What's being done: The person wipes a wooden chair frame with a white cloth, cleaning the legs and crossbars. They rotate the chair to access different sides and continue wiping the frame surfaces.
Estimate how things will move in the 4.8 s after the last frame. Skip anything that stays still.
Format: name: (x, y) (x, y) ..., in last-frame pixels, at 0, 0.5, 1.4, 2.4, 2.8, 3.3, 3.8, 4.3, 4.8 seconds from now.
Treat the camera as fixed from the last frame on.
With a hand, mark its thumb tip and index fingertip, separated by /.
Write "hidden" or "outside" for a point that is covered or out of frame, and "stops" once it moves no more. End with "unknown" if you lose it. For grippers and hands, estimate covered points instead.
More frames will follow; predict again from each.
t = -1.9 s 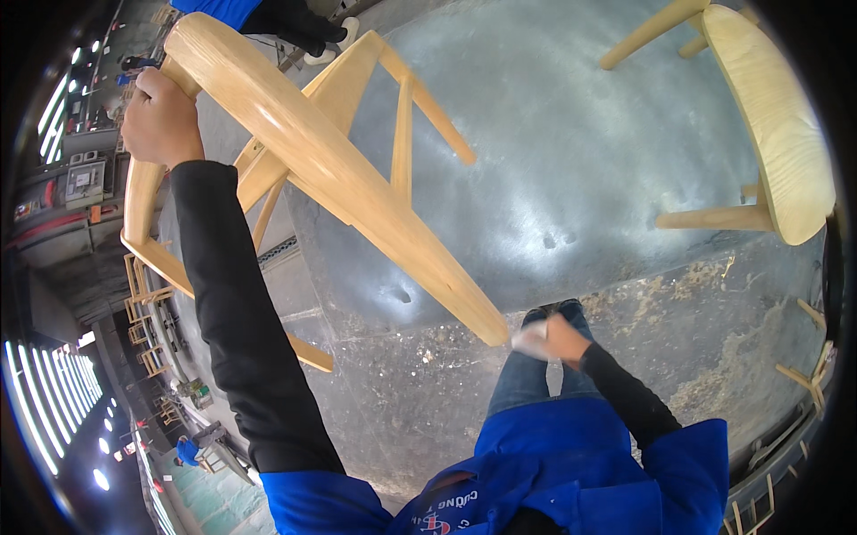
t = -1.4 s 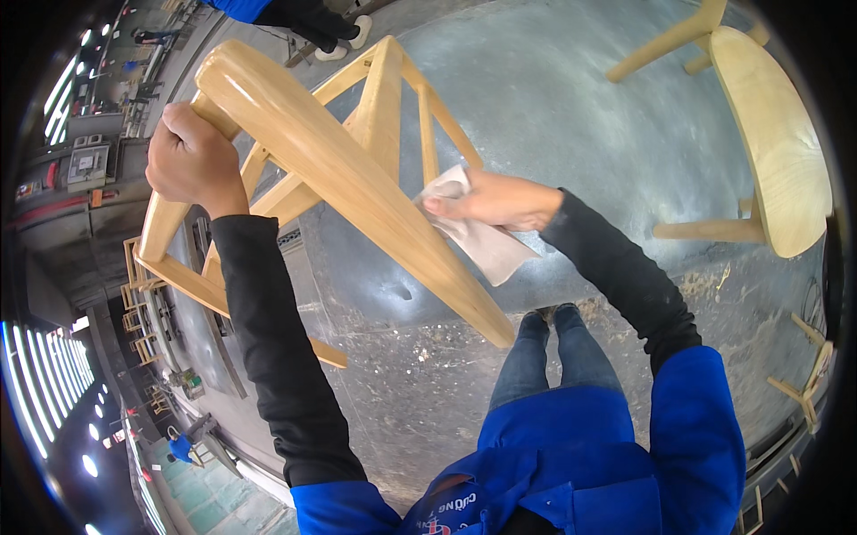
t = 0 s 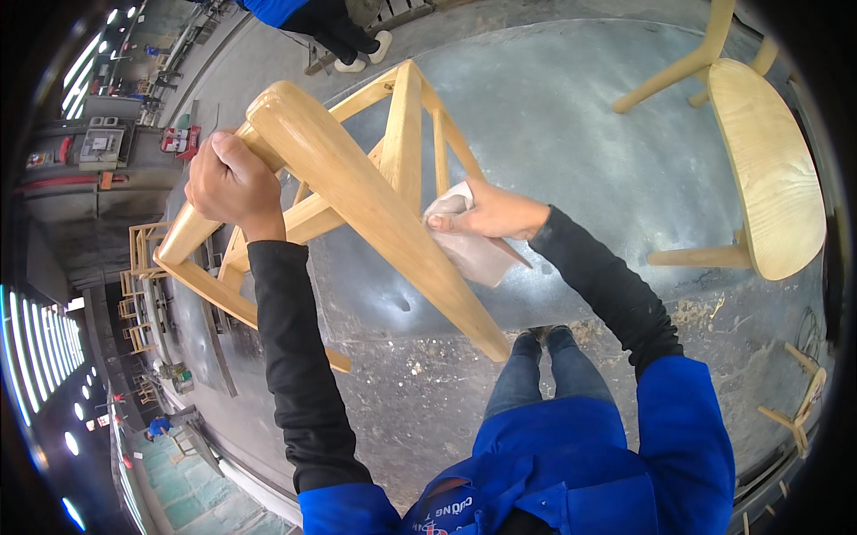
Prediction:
seatless wooden chair frame: (341, 201) (328, 225) (309, 271) (283, 200) (290, 219) (295, 182) (288, 200) (269, 236) (267, 239)
white cloth with pinkish-brown back: (469, 241) (489, 246) (344, 166) (455, 282) (337, 139) (470, 358) (425, 254) (485, 263) (395, 230)
left hand: (221, 135)/(243, 136) (229, 162)/(251, 164) (248, 206)/(264, 209) (212, 103)/(221, 116) (215, 123)/(221, 134) (213, 102)/(220, 116) (200, 118)/(213, 123) (203, 156)/(207, 153) (194, 171)/(202, 163)
right hand: (441, 239)/(436, 237) (452, 221)/(446, 218) (270, 164)/(301, 136) (456, 281)/(451, 255) (354, 156)/(319, 112) (471, 339)/(479, 324) (422, 248)/(413, 218) (495, 266)/(446, 216) (379, 219)/(353, 175)

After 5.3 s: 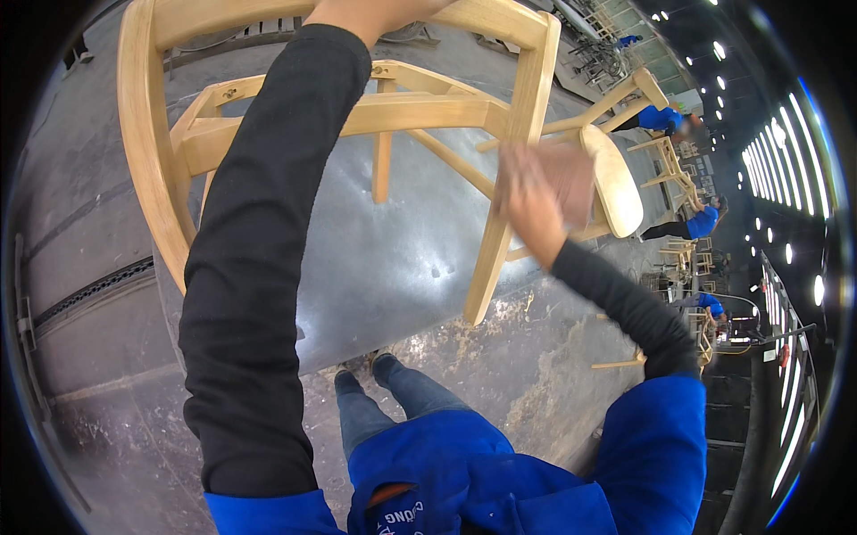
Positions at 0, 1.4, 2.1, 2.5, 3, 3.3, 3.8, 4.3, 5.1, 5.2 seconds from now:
seatless wooden chair frame: (368, 115) (370, 126) (384, 139) (445, 150) (414, 167) (396, 186) (417, 165) (420, 141) (431, 161) (435, 160)
white cloth with pinkish-brown back: (556, 181) (595, 86) (479, 175) (302, 153) (275, 176) (462, 156) (613, 173) (341, 89) (565, 109) (566, 107)
left hand: outside outside (442, 41)/(408, 3) (227, 19)/(232, 20) (201, 56)/(201, 69) (198, 84)/(195, 96) (217, 33)/(217, 56) (210, 7)/(234, 30) (314, 45)/(260, 54) (318, 51)/(261, 57)
right hand: (508, 198)/(507, 162) (536, 101)/(522, 79) (532, 148)/(501, 137) (388, 108)/(353, 78) (298, 121)/(266, 119) (483, 142)/(462, 131) (614, 152)/(633, 131) (310, 102)/(302, 42) (543, 104)/(559, 88) (561, 101)/(573, 92)

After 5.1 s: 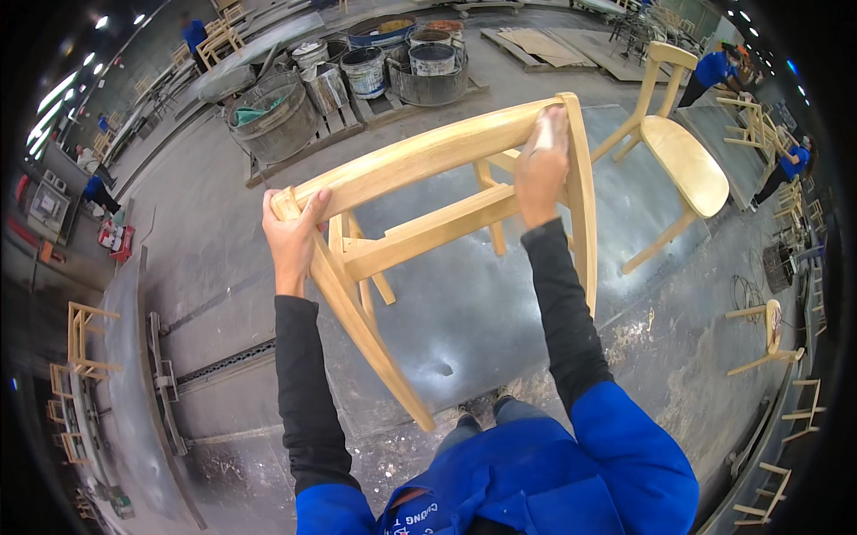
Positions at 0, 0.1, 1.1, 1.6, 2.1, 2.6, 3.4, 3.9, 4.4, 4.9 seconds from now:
seatless wooden chair frame: (442, 227) (444, 226) (480, 207) (497, 198) (456, 212) (473, 202) (472, 164) (431, 177) (483, 162) (491, 188)
white cloth with pinkish-brown back: (546, 131) (551, 127) (409, 166) (428, 152) (546, 138) (575, 215) (430, 195) (480, 174) (444, 210) (451, 256)
left hand: (324, 185)/(300, 195) (327, 188)/(301, 197) (295, 176)/(327, 186) (300, 164)/(328, 170) (304, 158)/(332, 169) (328, 146)/(317, 163) (362, 172)/(352, 171) (371, 172)/(356, 161) (374, 171)/(363, 164) (392, 214)/(368, 196)
right hand: (524, 138)/(534, 114) (541, 125)/(552, 108) (355, 189)/(330, 173) (415, 174)/(375, 143) (510, 137)/(505, 93) (562, 215)/(579, 187) (413, 218)/(399, 193) (463, 199)/(447, 175) (413, 238)/(403, 213) (478, 217)/(466, 212)

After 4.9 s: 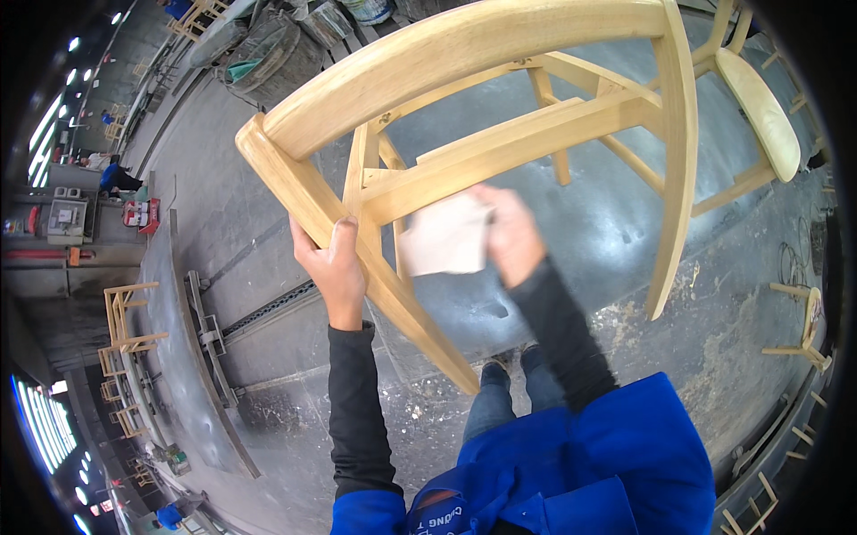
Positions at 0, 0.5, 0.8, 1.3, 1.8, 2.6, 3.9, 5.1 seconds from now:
seatless wooden chair frame: (482, 158) (498, 152) (505, 155) (517, 156) (508, 132) (520, 133) (524, 117) (521, 138)
white cloth with pinkish-brown back: (445, 235) (610, 165) (421, 250) (636, 176) (483, 182) (443, 225) (686, 72) (400, 167)
left hand: (344, 216)/(318, 192) (342, 217)/(324, 201) (348, 222)/(328, 204) (356, 217)/(336, 199) (353, 181)/(335, 165) (387, 179)/(352, 149) (359, 152)/(321, 139) (335, 186)/(361, 162)
right hand: (477, 184)/(462, 177) (624, 132)/(605, 121) (452, 201)/(433, 196) (666, 162)/(652, 148) (477, 179)/(486, 155) (420, 211)/(405, 193) (669, 114)/(656, 81) (344, 166)/(359, 135)

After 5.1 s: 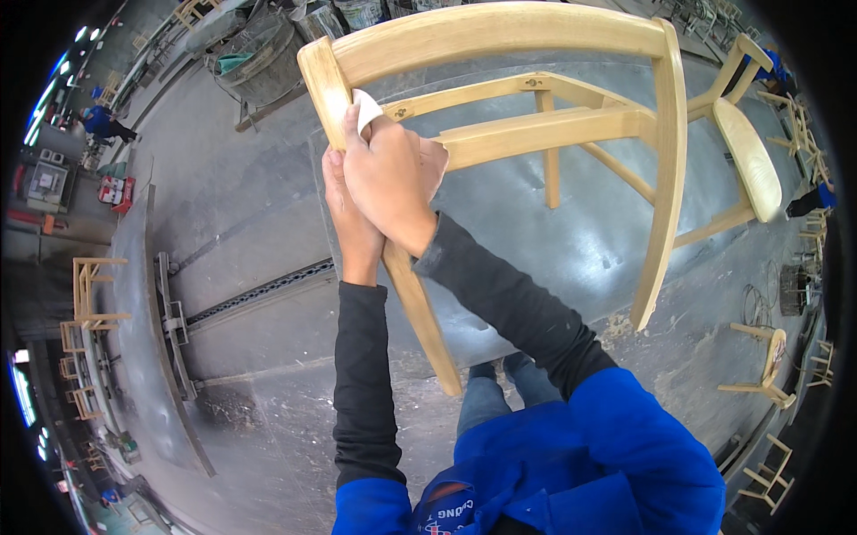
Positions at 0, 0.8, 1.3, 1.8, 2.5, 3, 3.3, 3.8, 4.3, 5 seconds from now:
seatless wooden chair frame: (509, 138) (488, 112) (457, 94) (434, 87) (442, 91) (500, 110) (509, 133) (502, 155) (500, 155) (504, 128)
white cloth with pinkish-brown back: (399, 144) (430, 263) (423, 240) (431, 267) (468, 344) (456, 185) (433, 225) (444, 240) (447, 232) (450, 237)
left hand: (335, 155)/(359, 141) (342, 111)/(358, 119) (357, 82)/(357, 90) (364, 88)/(350, 84) (389, 133)/(369, 121) (399, 182)/(370, 166) (407, 210)/(373, 201) (423, 238)/(374, 222) (420, 246)/(374, 223) (418, 208)/(388, 192)
right hand: (351, 132)/(365, 112) (410, 277)/(416, 231) (400, 250)/(406, 213) (414, 289)/(421, 249) (449, 324)/(434, 322) (447, 176)/(431, 182) (410, 221)/(393, 228) (412, 236)/(397, 242) (436, 228)/(418, 233) (455, 231)/(436, 226)

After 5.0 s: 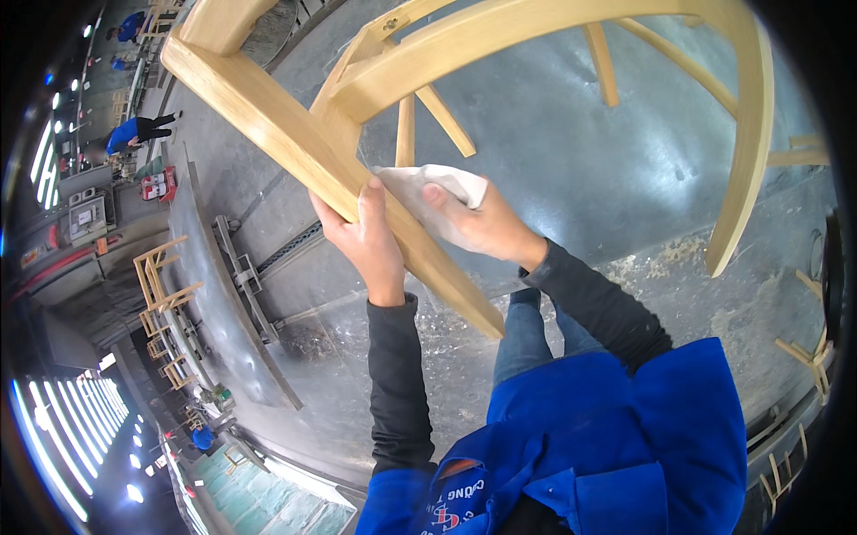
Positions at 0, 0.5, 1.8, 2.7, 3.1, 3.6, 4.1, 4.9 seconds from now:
seatless wooden chair frame: (475, 33) (516, 25) (390, 10) (328, 66) (412, 62) (548, 44) (549, 60) outside
white cloth with pinkish-brown back: (431, 197) (450, 169) (332, 83) (485, 300) (438, 230) (393, 217) (217, 56) (486, 280)
left hand: (370, 180)/(338, 164) (340, 196)/(366, 179) (291, 168)/(389, 107) (303, 198)/(403, 179) (413, 251)/(426, 192) (449, 223)/(402, 191) (255, 47)/(280, 56) (501, 275)/(477, 260)
right hand: (431, 192)/(415, 184) (416, 200)/(384, 112) (311, 111)/(275, 66) (489, 327)/(502, 289) unknown

